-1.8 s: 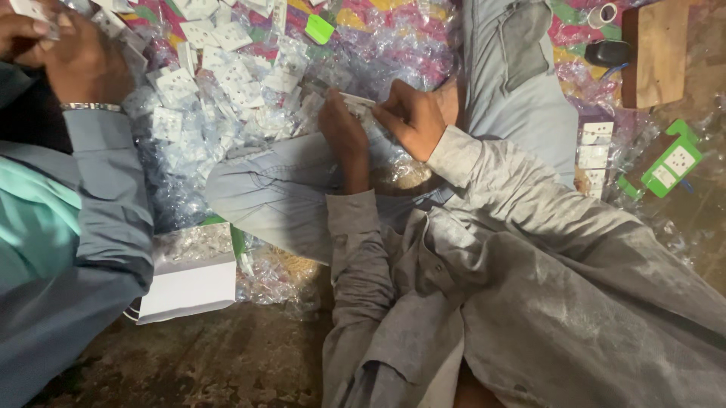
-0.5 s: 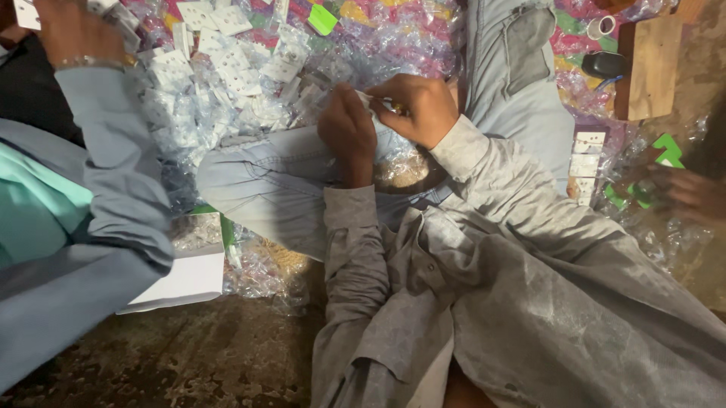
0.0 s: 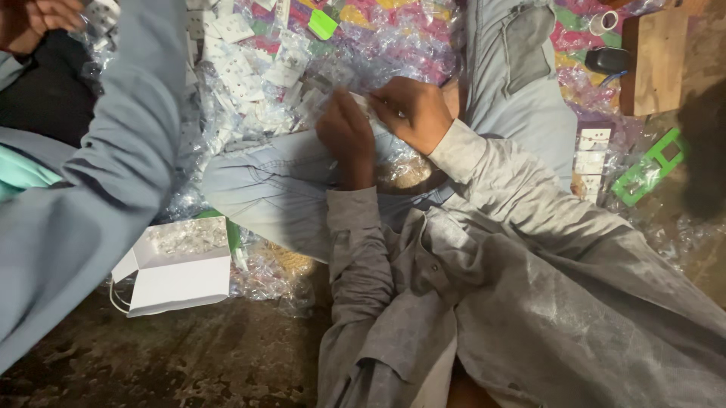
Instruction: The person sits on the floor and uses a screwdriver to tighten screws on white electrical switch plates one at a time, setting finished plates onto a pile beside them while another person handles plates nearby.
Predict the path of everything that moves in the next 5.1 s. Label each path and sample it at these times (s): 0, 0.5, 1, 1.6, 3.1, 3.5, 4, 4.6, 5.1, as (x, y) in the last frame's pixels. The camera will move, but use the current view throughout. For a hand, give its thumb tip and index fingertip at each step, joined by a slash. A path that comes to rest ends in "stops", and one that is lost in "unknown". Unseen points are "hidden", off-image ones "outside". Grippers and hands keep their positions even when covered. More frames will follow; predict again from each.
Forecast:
small yellow-handled screwdriver: (388, 105) (406, 87) (406, 99) (408, 75) hidden hidden hidden hidden (403, 105)
white switch plate: (361, 103) (379, 101) (382, 110) (379, 96) (372, 96) (379, 111) (357, 119) (363, 108) (368, 110)
left hand: (344, 92)/(353, 94) (362, 88)/(367, 101) (361, 89)/(371, 97) (362, 84)/(366, 77) (345, 83)/(361, 82) (357, 89)/(364, 94) (335, 105)/(331, 80) (342, 96)/(375, 74) (346, 81)/(380, 88)
right hand: (374, 104)/(375, 96) (383, 92)/(382, 93) (389, 98)/(390, 102) (387, 86)/(387, 84) (378, 101)/(379, 84) (387, 87)/(386, 87) (370, 123)/(357, 102) (381, 102)/(378, 100) (383, 98)/(384, 99)

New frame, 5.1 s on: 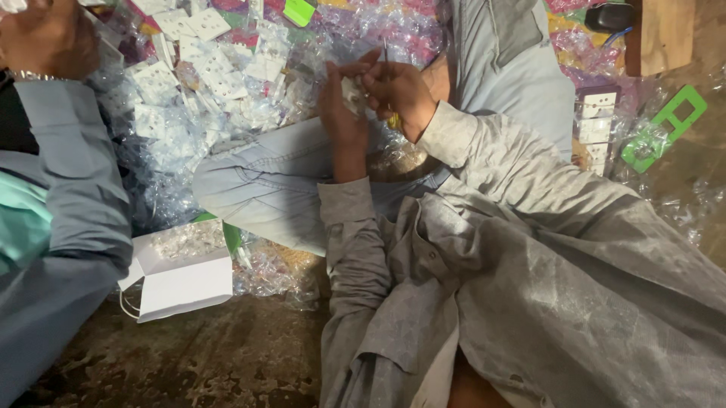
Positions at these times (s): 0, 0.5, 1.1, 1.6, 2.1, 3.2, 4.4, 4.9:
small yellow-handled screwdriver: (389, 85) (395, 94) (403, 62) (361, 93) (360, 97) hidden (388, 87) outside
white switch plate: (353, 94) (351, 98) (325, 101) (333, 98) (336, 101) (356, 73) (349, 87) hidden
left hand: (327, 66)/(363, 69) (317, 69)/(348, 67) (278, 91)/(312, 91) (290, 84)/(324, 86) (293, 81)/(327, 87) (293, 74)/(340, 67) (305, 70)/(345, 62) (322, 63)/(343, 46)
right hand: (368, 79)/(369, 81) (382, 78)/(380, 68) (380, 61)/(378, 41) (345, 107)/(351, 90) (351, 99)/(352, 86) (244, 227)/(217, 220) (368, 101)/(364, 71) outside

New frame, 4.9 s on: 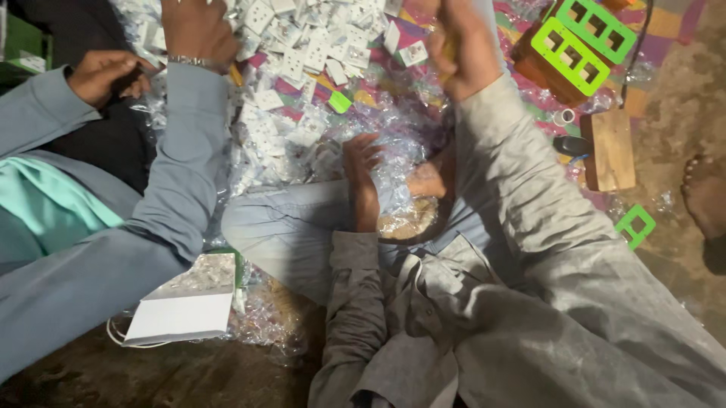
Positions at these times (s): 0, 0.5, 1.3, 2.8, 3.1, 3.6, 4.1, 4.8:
small yellow-handled screwdriver: (448, 48) hidden hidden (378, 138) (380, 135) (405, 134) (423, 139) (416, 147)
left hand: (350, 144)/(367, 134) (376, 162)/(376, 144) (371, 128)/(377, 115) (422, 112)/(418, 92) (420, 115)/(420, 93) (413, 119)/(418, 114) (342, 144)/(353, 154) (339, 147)/(342, 153)
right hand: (444, 12)/(437, 24) (372, 192)/(364, 174) (407, 136)/(404, 124) (385, 165)/(383, 140) (388, 159)/(385, 138) (405, 143)/(406, 117) (407, 130)/(415, 150) (317, 74)/(311, 50)

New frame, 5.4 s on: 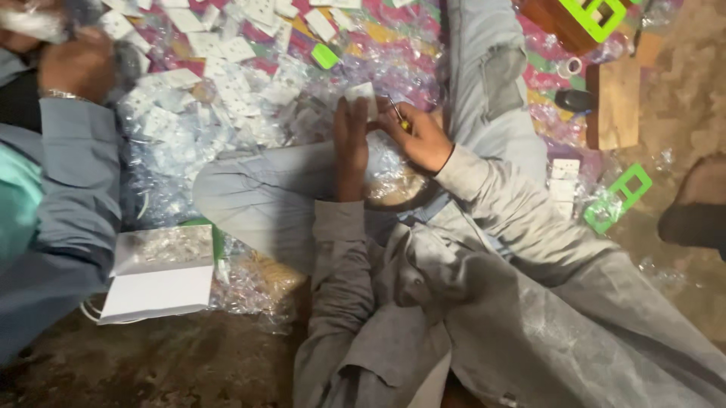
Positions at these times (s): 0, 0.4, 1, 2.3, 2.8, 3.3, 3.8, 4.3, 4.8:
small yellow-handled screwdriver: (400, 117) (381, 127) (388, 128) (395, 130) (391, 138) (397, 112) (427, 110) (418, 108) (410, 109)
white switch plate: (361, 100) (350, 118) (362, 116) (370, 121) (376, 131) (373, 131) (352, 130) (377, 130) hidden
left hand: (357, 103)/(365, 96) (333, 102)/(349, 109) (351, 108)/(356, 114) (364, 115)/(355, 97) (374, 124)/(381, 121) (357, 112)/(369, 112) (338, 113)/(348, 107) (363, 113)/(370, 105) (374, 106)/(382, 117)
right hand: (381, 119)/(379, 117) (389, 143)/(381, 118) (389, 142)/(386, 125) (390, 132)/(405, 137) (391, 141)/(401, 142) (403, 114)/(402, 119) (407, 108)/(407, 103) (391, 123)/(392, 121) (391, 118)/(395, 119)

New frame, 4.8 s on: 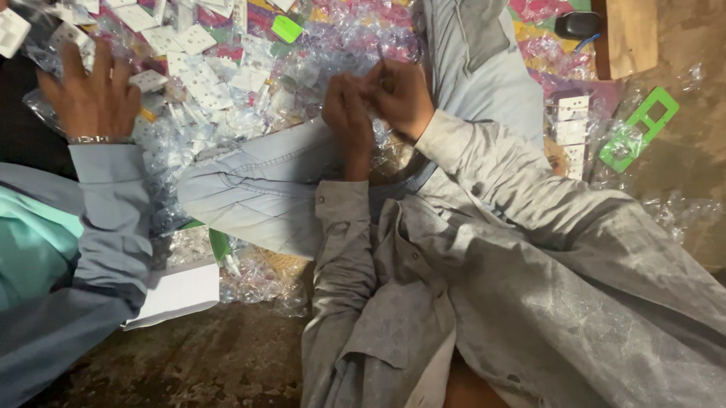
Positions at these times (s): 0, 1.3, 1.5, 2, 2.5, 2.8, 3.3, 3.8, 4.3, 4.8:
small yellow-handled screwdriver: (385, 73) (411, 56) (396, 66) (362, 116) (384, 104) (301, 163) (196, 239) hidden hidden hidden
white switch plate: hidden (307, 130) (311, 124) (337, 125) (330, 109) hidden hidden hidden hidden hidden
left hand: (344, 77)/(357, 87) (252, 103)/(292, 117) (259, 99)/(296, 100) (320, 86)/(334, 70) (313, 69)/(325, 64) (323, 60)/(326, 51) (317, 39)/(331, 36) (310, 38)/(325, 35) (296, 45)/(317, 38) (296, 47)/(316, 44)
right hand: (366, 87)/(370, 87) (378, 54)/(385, 44) (364, 79)/(378, 17) (343, 128)/(338, 107) (353, 103)/(355, 98) (266, 219)/(270, 213) (195, 244)/(175, 239) (181, 215)/(177, 212) (264, 264)/(245, 271) (256, 257)/(245, 261)

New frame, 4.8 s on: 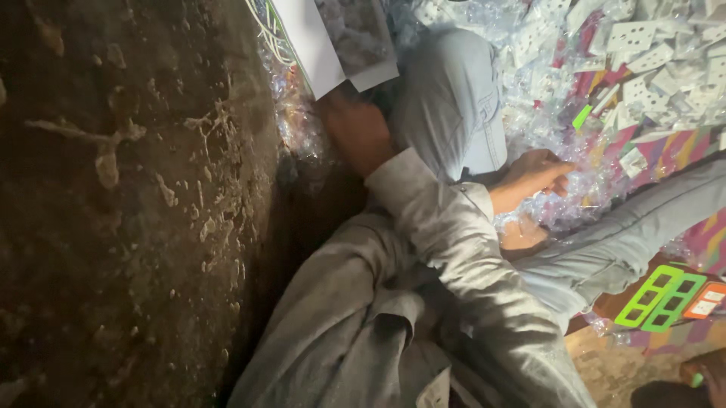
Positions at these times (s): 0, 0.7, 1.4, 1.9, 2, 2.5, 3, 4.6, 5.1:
small yellow-handled screwdriver: hidden (385, 61) (506, 14) outside outside outside hidden (590, 214) hidden
left hand: (591, 158)/(578, 165) (591, 164)/(574, 170) (577, 163)/(563, 173) (578, 156)/(567, 168) (577, 153)/(566, 166) (573, 150)/(563, 164) (566, 146)/(565, 165) (512, 119)/(517, 136) (512, 135)/(511, 149)
right hand: (330, 118)/(321, 103) (381, 52)/(385, 36) (498, 11)/(510, 5) (380, 19)/(388, 16) unknown

